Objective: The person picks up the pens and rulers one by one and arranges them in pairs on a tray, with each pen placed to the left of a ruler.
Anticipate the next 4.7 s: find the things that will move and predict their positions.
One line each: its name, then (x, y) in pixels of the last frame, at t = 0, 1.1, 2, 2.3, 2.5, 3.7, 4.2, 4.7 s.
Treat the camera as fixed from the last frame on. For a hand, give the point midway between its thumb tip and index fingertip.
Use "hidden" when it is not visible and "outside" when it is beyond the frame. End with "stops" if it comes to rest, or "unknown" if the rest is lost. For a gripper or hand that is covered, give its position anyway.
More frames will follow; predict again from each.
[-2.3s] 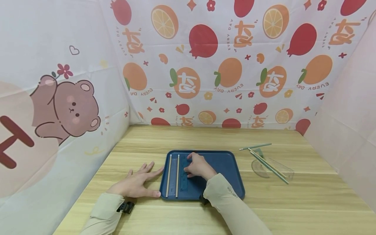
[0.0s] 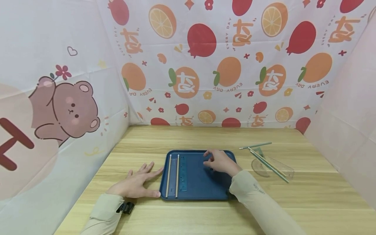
right hand: (194, 161) (218, 156) (239, 153) (244, 154) (247, 155) (252, 160) (253, 163) (254, 164)

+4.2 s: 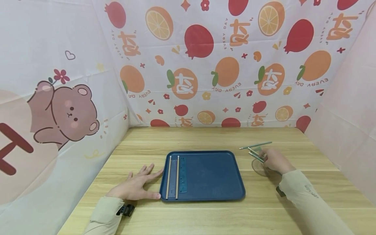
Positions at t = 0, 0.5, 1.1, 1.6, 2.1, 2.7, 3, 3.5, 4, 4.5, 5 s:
teal pencil: (268, 165) (266, 166) (265, 166) (262, 167) (261, 168) (253, 168) (249, 167) (243, 166) (236, 164) (230, 165) (221, 165)
right hand: (253, 163) (254, 164) (253, 165) (251, 164) (246, 162) (240, 158) (236, 157) (231, 154) (224, 153) (217, 153) (209, 154)

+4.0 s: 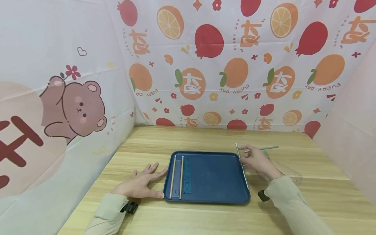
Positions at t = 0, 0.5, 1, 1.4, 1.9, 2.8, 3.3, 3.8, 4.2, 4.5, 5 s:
teal pencil: (242, 167) (236, 167) (227, 167) (223, 168) (217, 170) (205, 173) (199, 174) (195, 175) (194, 175) stops
right hand: (230, 155) (223, 155) (215, 155) (211, 156) (206, 157) (193, 161) (188, 162) (184, 163) (182, 164) stops

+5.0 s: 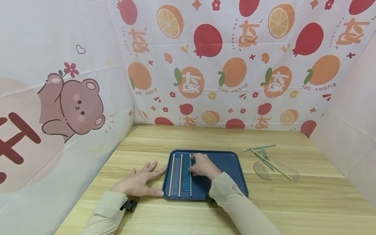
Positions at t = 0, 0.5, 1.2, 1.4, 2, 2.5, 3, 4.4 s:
right hand: (179, 165) (180, 165) (181, 167) (181, 167) (183, 167) (189, 166) (196, 165) (221, 161)

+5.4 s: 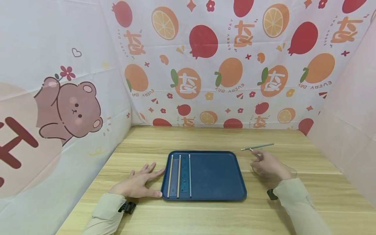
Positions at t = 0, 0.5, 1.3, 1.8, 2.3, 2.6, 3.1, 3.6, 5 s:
clear plastic protractor: (259, 169) (259, 169) (259, 168) (258, 168) (258, 168) (259, 168) (255, 166) (250, 164) (232, 162)
right hand: (242, 160) (247, 164) (249, 166) (247, 167) (249, 162) (249, 160) (246, 158) (242, 154) (223, 154)

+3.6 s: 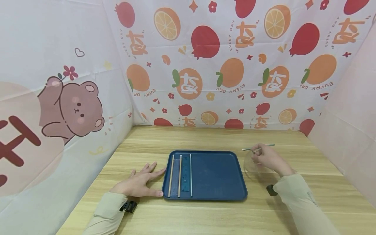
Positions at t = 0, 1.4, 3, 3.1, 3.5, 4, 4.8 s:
clear plastic protractor: (251, 164) (233, 162) (217, 163) (215, 163) (210, 165) (204, 167) (200, 169)
right hand: (243, 155) (224, 154) (207, 155) (206, 155) (201, 156) (196, 158) (191, 162)

